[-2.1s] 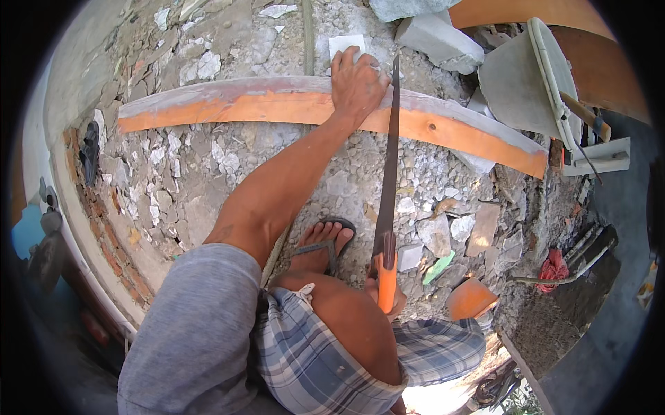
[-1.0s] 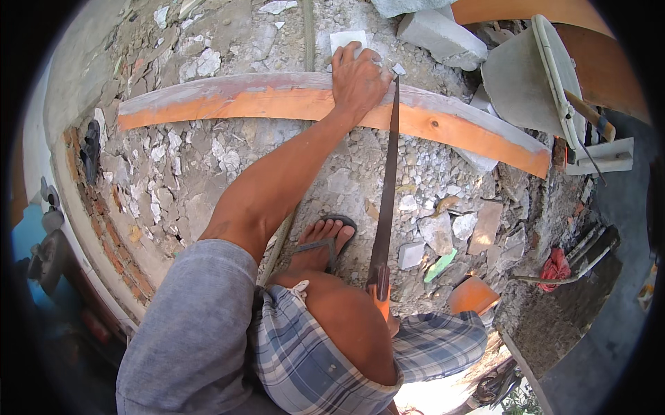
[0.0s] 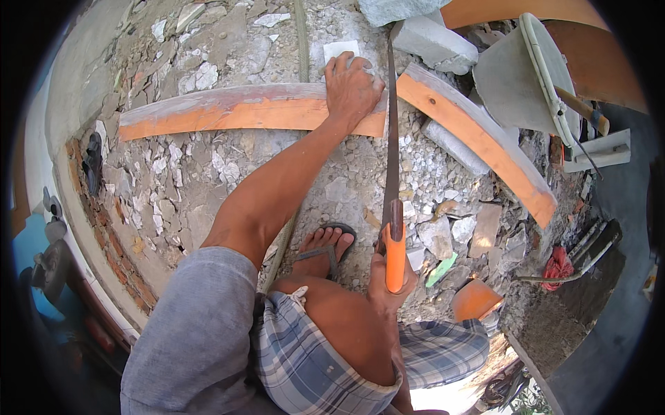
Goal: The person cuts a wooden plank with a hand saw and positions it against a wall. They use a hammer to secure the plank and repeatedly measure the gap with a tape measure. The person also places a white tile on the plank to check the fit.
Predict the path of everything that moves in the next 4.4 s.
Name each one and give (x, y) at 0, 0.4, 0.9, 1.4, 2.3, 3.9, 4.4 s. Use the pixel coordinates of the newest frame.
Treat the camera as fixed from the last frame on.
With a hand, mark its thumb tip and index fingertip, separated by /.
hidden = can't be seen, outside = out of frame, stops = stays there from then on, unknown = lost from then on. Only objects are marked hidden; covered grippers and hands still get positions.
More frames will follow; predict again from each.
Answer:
hand saw with orange handle: (393, 176) (447, 239) (473, 232) (568, 245) (387, 189) (372, 178) (454, 190)
shorter orange and grey plank with knot: (483, 135) (483, 135) (480, 156) (508, 155) (240, 125) (277, 106) (291, 108)
left hand: (378, 78)/(368, 83) (377, 74)/(370, 68) (423, 80)/(396, 60) (414, 1)/(436, 19) (336, 68)/(324, 73) (335, 69)/(318, 81) (343, 74)/(316, 81)
right hand: (377, 265)/(384, 249) (415, 338)/(426, 320) (438, 328)/(450, 309) (492, 339)/(502, 331) (379, 263)/(383, 261) (360, 252)/(366, 252) (421, 313)/(431, 307)

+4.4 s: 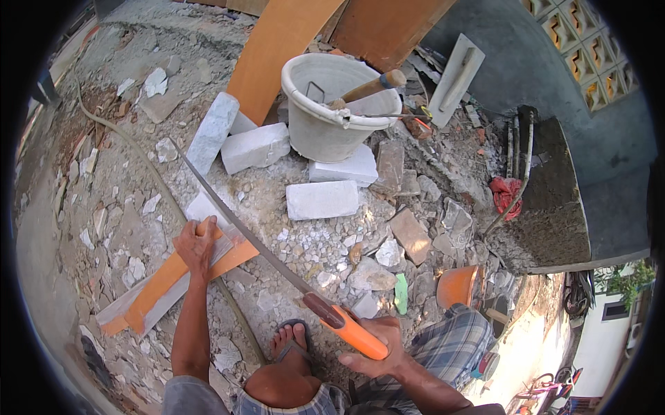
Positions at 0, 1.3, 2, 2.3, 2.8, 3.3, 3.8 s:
hand saw with orange handle: (279, 266) hidden (394, 81) stops
shorter orange and grey plank with knot: (169, 282) (183, 288) (268, 196) (296, 245) (330, 251) (479, 268) (610, 336)
longer orange and grey plank: (180, 280) (181, 285) (247, 180) (248, 200) stops
left hand: (211, 217)/(200, 232) (212, 281)/(189, 262) (325, 218)/(315, 167) (231, 268)/(212, 262) (185, 226)/(195, 213) (412, 200)/(397, 206) (592, 205)/(574, 220)
right hand: (345, 350)/(359, 339) (373, 172)/(378, 169) (354, 210)/(357, 164) (374, 261)/(381, 215) (405, 296)/(416, 247) (516, 357)/(521, 311) unknown

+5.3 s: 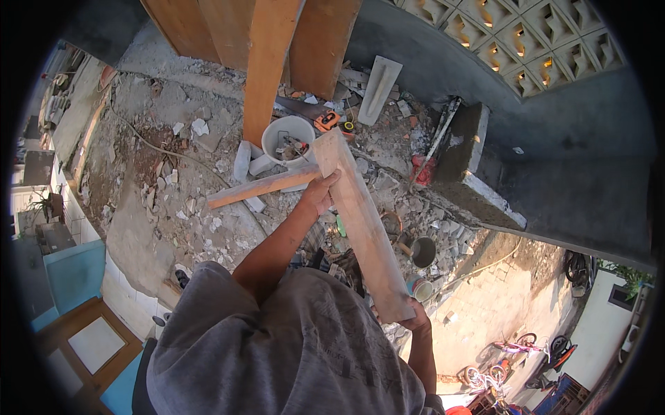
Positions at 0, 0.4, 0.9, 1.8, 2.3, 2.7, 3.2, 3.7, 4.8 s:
shorter orange and grey plank with knot: (364, 223) (359, 202) (489, 148) (580, 312) (566, 236) (569, 256) (509, 163) (456, 150) (459, 164)
left hand: (339, 171)/(342, 170) (324, 169)/(315, 169) (287, 198)/(280, 199) (396, 138)/(387, 134) (390, 133)/(382, 128) (377, 136)/(370, 130) (497, 105)/(479, 86) (460, 58)/(446, 66) (409, 177)/(426, 145)
right hand: (409, 297)/(383, 293) (387, 272)/(374, 268) (428, 202)/(451, 194) (599, 258)/(582, 277) (583, 242)/(575, 240) (555, 255)/(550, 242) (487, 248)/(471, 211) (462, 249)/(435, 224) (455, 188)/(462, 179)

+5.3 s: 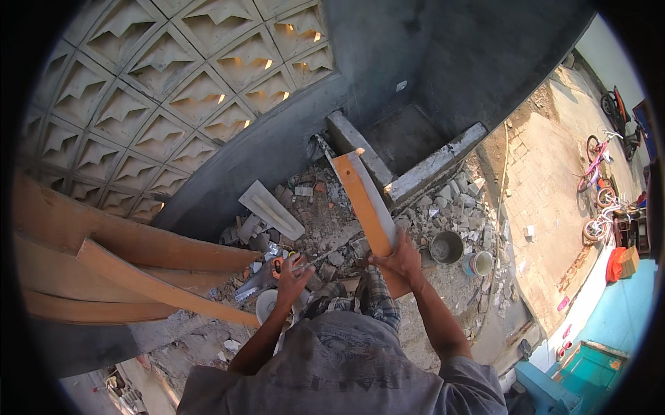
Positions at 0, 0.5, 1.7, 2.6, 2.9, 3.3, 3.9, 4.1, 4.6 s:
shorter orange and grey plank with knot: (372, 218) (359, 148) (361, 146) (359, 147) (360, 146) (360, 145) (364, 150) stops
left hand: (311, 268)/(297, 254) (321, 275)/(298, 261) (328, 225)/(314, 215) unknown
right hand: (374, 260)/(401, 225) (376, 191)/(390, 164) (376, 184)/(388, 161) (375, 184)/(388, 161) (375, 183)/(388, 161) (373, 182)/(389, 159) (378, 296)/(390, 293) (385, 280)/(391, 281) (438, 171)/(442, 173)

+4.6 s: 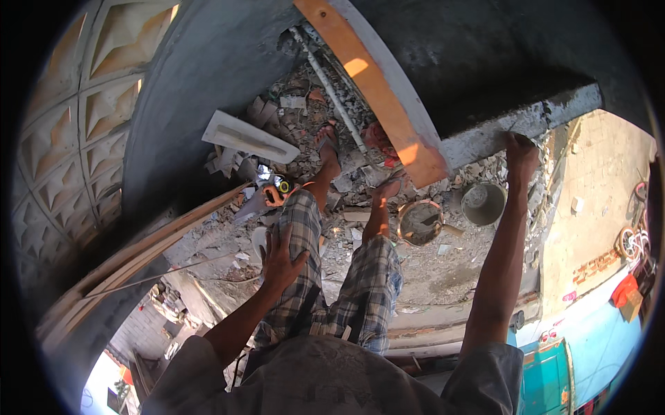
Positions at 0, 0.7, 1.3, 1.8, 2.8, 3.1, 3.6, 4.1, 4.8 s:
hammer with wooden handle: hidden (274, 250) (274, 250) (274, 250) (274, 250) (273, 249) (275, 245) (265, 272) (380, 250)
left hand: (307, 255)/(289, 225) (350, 292)/(354, 267) (337, 289)/(340, 282) (339, 286)/(341, 282) (322, 278)/(323, 273) (280, 262)/(283, 262) (269, 248)/(271, 250) (271, 289)/(277, 289) (309, 281)/(316, 280)
right hand: (510, 133)/(514, 134) (358, 284)/(363, 270) (385, 299)/(384, 277) (375, 298)/(384, 269) (382, 295)/(379, 274) (372, 293)/(379, 269) (367, 296)/(375, 270) (296, 282)/(309, 272) (363, 261)/(372, 258)

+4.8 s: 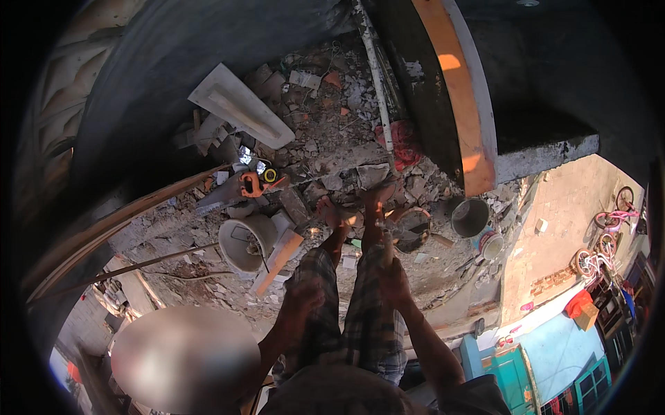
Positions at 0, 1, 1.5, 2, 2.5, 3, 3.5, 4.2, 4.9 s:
shorter orange and grey plank with knot: (468, 88) (468, 88) (461, 70) (460, 63) (464, 62) (464, 62) (464, 62) (463, 58) (466, 63)
hammer with wooden handle: (389, 257) (415, 250) (428, 240) (484, 135) (459, 14) (456, 11) (465, 54) (454, 55) (404, 37)
left hand: (316, 292)/(321, 290) outside outside outside outside outside outside (422, 22)/(409, 16) (424, 30)/(420, 25)
right hand: (377, 269)/(382, 266) (419, 270)/(421, 263) (437, 260)/(437, 252) (502, 164)/(498, 150) (480, 38)/(487, 44) (474, 36)/(484, 43) (463, 62)/(469, 64) (454, 64)/(459, 63) (438, 45)/(435, 28)

